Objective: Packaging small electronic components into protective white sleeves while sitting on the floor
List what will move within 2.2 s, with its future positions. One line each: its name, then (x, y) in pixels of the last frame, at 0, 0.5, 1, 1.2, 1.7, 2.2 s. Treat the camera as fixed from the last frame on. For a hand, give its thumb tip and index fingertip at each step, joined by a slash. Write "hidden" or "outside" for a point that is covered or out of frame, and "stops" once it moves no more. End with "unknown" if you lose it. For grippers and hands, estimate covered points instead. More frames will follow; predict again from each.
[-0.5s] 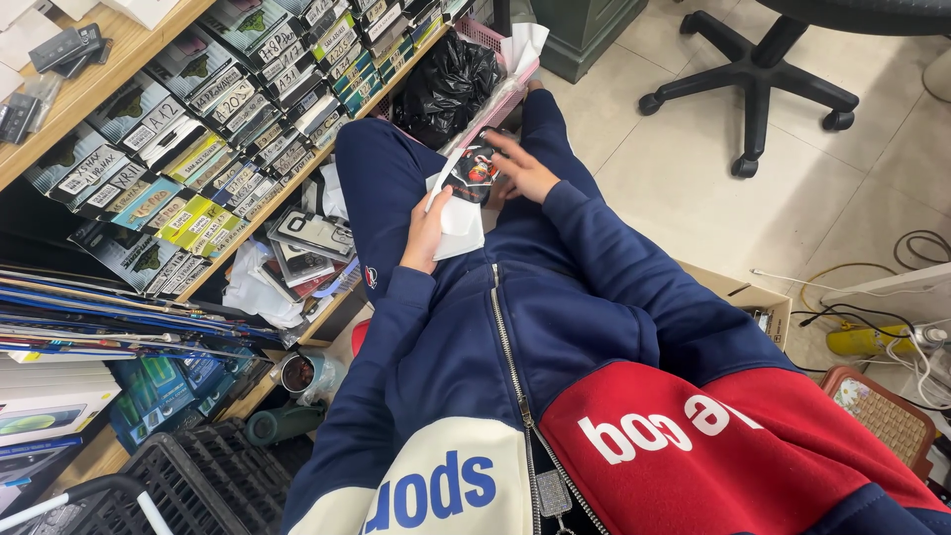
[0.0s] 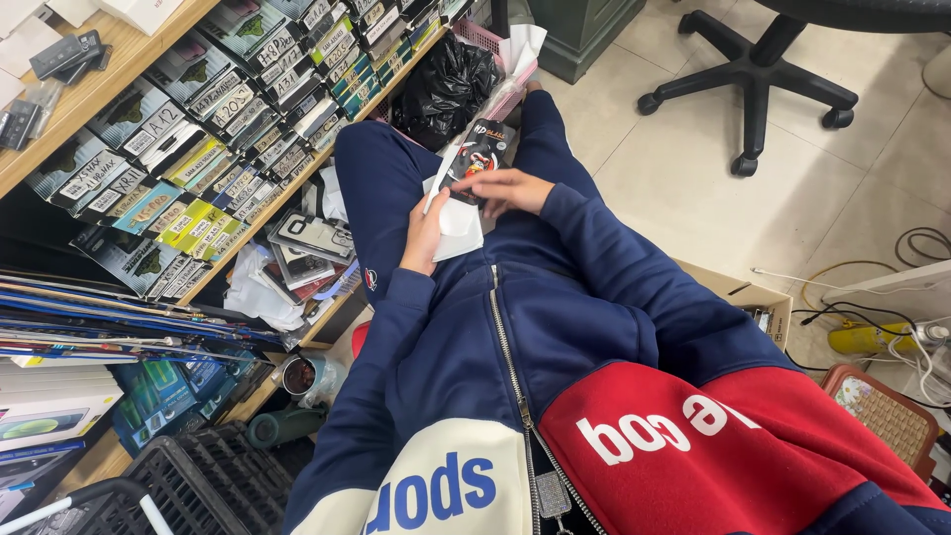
right hand: (476, 188)/(460, 182) (486, 162)/(476, 148) (489, 157)/(478, 142) (495, 153)/(487, 134) (481, 164)/(471, 149) (469, 192)/(450, 182)

